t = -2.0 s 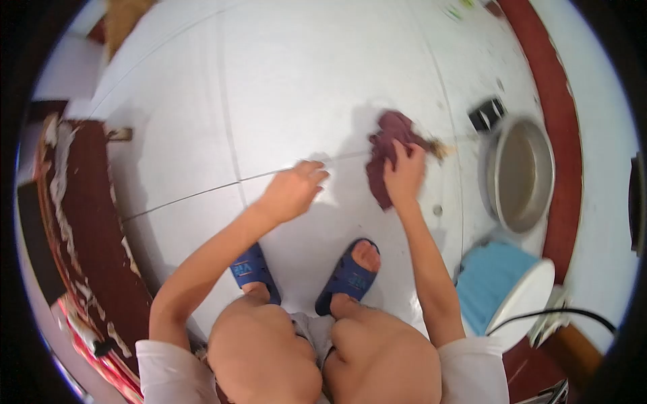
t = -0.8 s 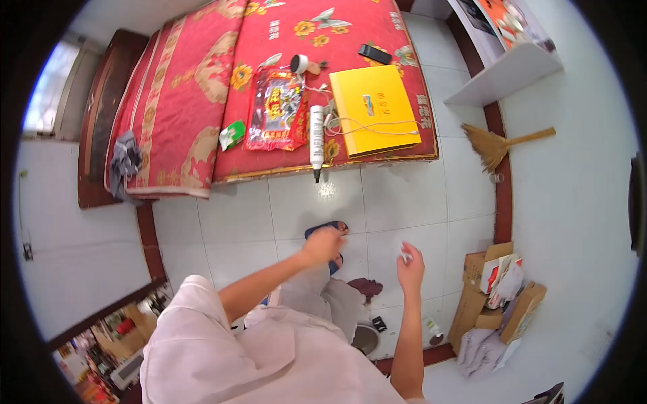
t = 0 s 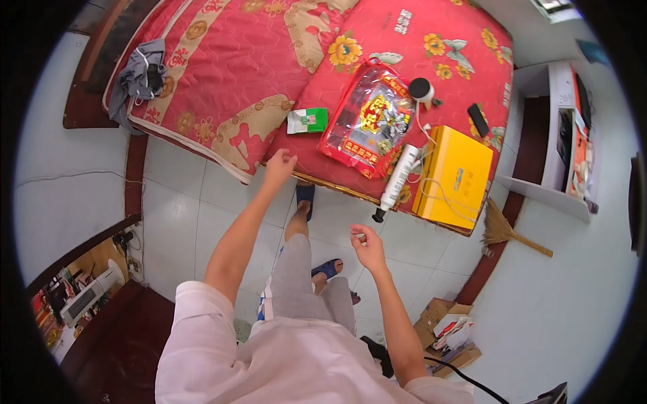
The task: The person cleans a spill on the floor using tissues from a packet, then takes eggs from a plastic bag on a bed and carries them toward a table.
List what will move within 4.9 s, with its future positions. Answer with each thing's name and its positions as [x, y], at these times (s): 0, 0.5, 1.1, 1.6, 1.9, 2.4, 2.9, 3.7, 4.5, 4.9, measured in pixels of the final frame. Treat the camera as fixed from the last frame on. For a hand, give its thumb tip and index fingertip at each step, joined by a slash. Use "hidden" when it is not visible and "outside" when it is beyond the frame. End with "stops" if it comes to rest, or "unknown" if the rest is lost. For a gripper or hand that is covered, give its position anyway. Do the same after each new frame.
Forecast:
green and white tissue packet: [307, 120] [306, 111] [297, 209] [192, 344] [157, 359] [132, 361] [98, 324] [95, 341] [71, 313] [60, 288]
white tissue: hidden hidden hidden hidden hidden hidden [93, 358] [101, 360] [71, 324] [60, 299]
left hand: [297, 156]/[289, 150] [306, 110]/[303, 109] [260, 233]/[261, 227] [190, 401]/[182, 401] [159, 390]/[155, 388] [136, 378]/[135, 377] [97, 363]/[95, 361] [94, 352]/[94, 350] [70, 322]/[69, 321] [59, 298]/[59, 297]
right hand: [353, 237]/[353, 226] [342, 182]/[341, 174] [322, 163]/[281, 183] [179, 352]/[170, 332] [151, 374]/[151, 352] [127, 373]/[130, 362] [86, 328]/[94, 326] [93, 345]/[95, 342] [68, 315]/[71, 313] [57, 289]/[60, 287]

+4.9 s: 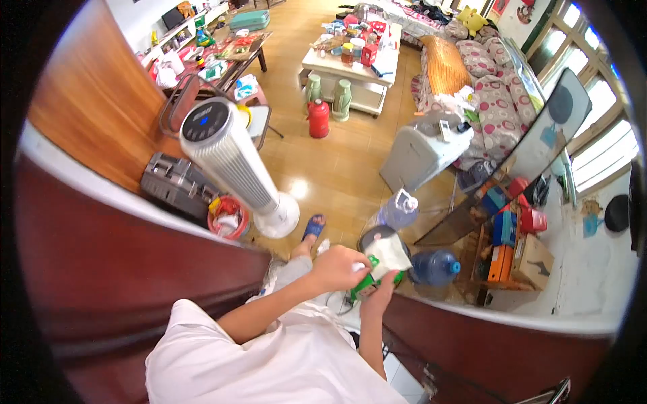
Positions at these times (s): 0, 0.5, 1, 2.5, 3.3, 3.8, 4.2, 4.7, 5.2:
green and white tissue packet: [382, 265] [380, 53] [338, 15] outside outside outside [334, 5] [339, 23] [337, 23]
white tissue: [358, 267] [365, 36] outside hidden hidden outside outside [321, 13] [319, 12]
white tissue: hidden hidden outside hidden hidden outside outside [326, 13] [323, 13]
left hand: [367, 268]/[366, 265] [371, 32]/[371, 36] outside outside outside outside outside [326, 13]/[326, 14] [324, 12]/[323, 13]
right hand: [396, 269]/[382, 261] [401, 55]/[390, 62] [349, 8]/[341, 14] outside outside outside [335, 4]/[335, 7] [340, 22]/[340, 24] [325, 12]/[326, 14]

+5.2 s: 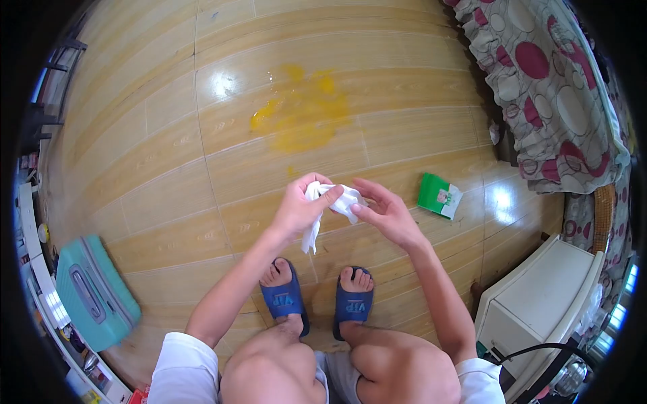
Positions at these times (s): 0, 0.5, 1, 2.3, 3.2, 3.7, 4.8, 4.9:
white tissue: [310, 234] [287, 207] [272, 246] [298, 225] [280, 245] hidden [241, 206] [238, 196]
white tissue: [345, 201] [333, 195] [331, 208] [326, 184] [324, 194] [350, 221] [305, 189] [303, 184]
left hand: [341, 186]/[335, 186] [311, 208]/[308, 196] [301, 206]/[300, 208] [321, 214]/[314, 196] [299, 215]/[292, 201] [323, 231]/[322, 216] [261, 195]/[256, 190] [258, 186]/[255, 180]
right hand: [360, 197]/[361, 178] [348, 191]/[350, 187] [348, 203]/[351, 202] [334, 216]/[340, 209] [356, 187]/[359, 186] [337, 233]/[340, 219] [345, 184]/[351, 175] [342, 171]/[346, 164]

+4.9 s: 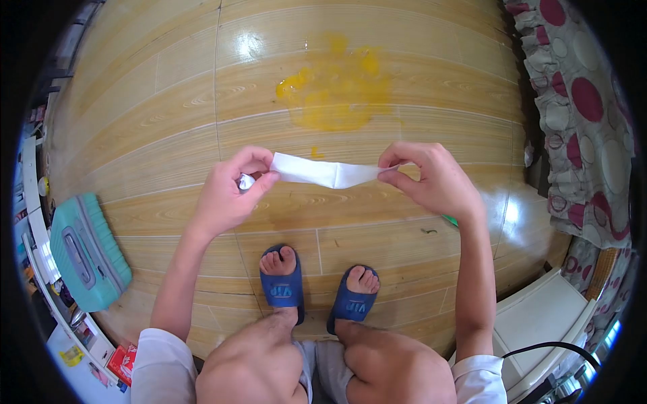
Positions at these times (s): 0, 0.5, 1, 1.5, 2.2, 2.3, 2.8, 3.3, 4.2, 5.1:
white tissue: [246, 182] [273, 91] [325, 181] [346, 184] [333, 208] [331, 205] [346, 193] [353, 202] [344, 211] [362, 198]
white tissue: [328, 173] [327, 93] [325, 106] stops
left hand: [274, 173]/[270, 163] [291, 74]/[286, 55] [338, 181]/[334, 138] [332, 198]/[332, 179] [343, 214]/[332, 211] [342, 217]/[333, 212] [329, 214]/[332, 197] [340, 217]/[339, 204] [302, 200]/[290, 162] [311, 211]/[321, 201]
right hand: [384, 173]/[391, 165] [369, 78]/[376, 61] [348, 179]/[339, 168] [360, 212]/[366, 189] [356, 233]/[360, 216] [348, 240]/[355, 220] [370, 221]/[368, 209] [364, 222]/[372, 207] [364, 229]/[372, 215] [417, 204]/[424, 197]

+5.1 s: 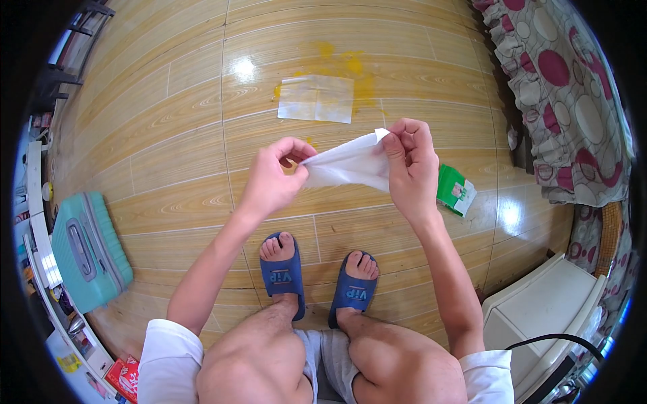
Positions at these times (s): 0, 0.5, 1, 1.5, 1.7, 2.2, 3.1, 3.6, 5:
green and white tissue packet: [455, 190] [455, 190] [455, 190] [455, 190] [455, 190] [455, 190] [449, 176] [452, 181] [444, 186]
white tissue: [349, 164] [337, 159] [332, 162] [339, 167] [342, 172] [339, 156] [346, 91] stops
left hand: [303, 162]/[311, 154] [298, 137]/[290, 127] [274, 137]/[274, 139] [313, 188]/[299, 142] [308, 178]/[297, 147] [295, 121]/[299, 116] [336, 116]/[340, 102] [365, 153]/[368, 145] [365, 195]/[364, 189]
right hand: [385, 133]/[390, 129] [390, 137]/[394, 133] [390, 146]/[377, 146] [373, 173]/[378, 133] [370, 170]/[374, 131] [384, 121]/[383, 110] [440, 173]/[457, 156] [457, 184]/[470, 176] [453, 189]/[459, 182]

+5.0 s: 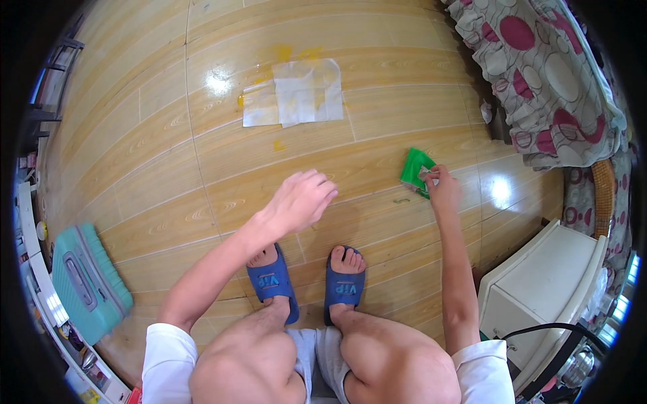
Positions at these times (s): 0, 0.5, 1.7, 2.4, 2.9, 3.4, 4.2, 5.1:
white tissue: hidden hidden [357, 178] [307, 191] [307, 181] [306, 179] [299, 164] [262, 110]
left hand: [331, 192]/[330, 187] [325, 199]/[323, 193] [353, 204]/[352, 152] [312, 179]/[303, 181] [305, 170]/[296, 167] [302, 170]/[287, 166] [257, 152]/[257, 145] [223, 121]/[220, 119]
right hand: [429, 174]/[435, 167] [428, 178]/[432, 173] [381, 178]/[382, 173] [323, 190]/[320, 176] [326, 173]/[320, 162] [321, 182]/[326, 162] [330, 157]/[334, 146] [295, 123]/[299, 111]

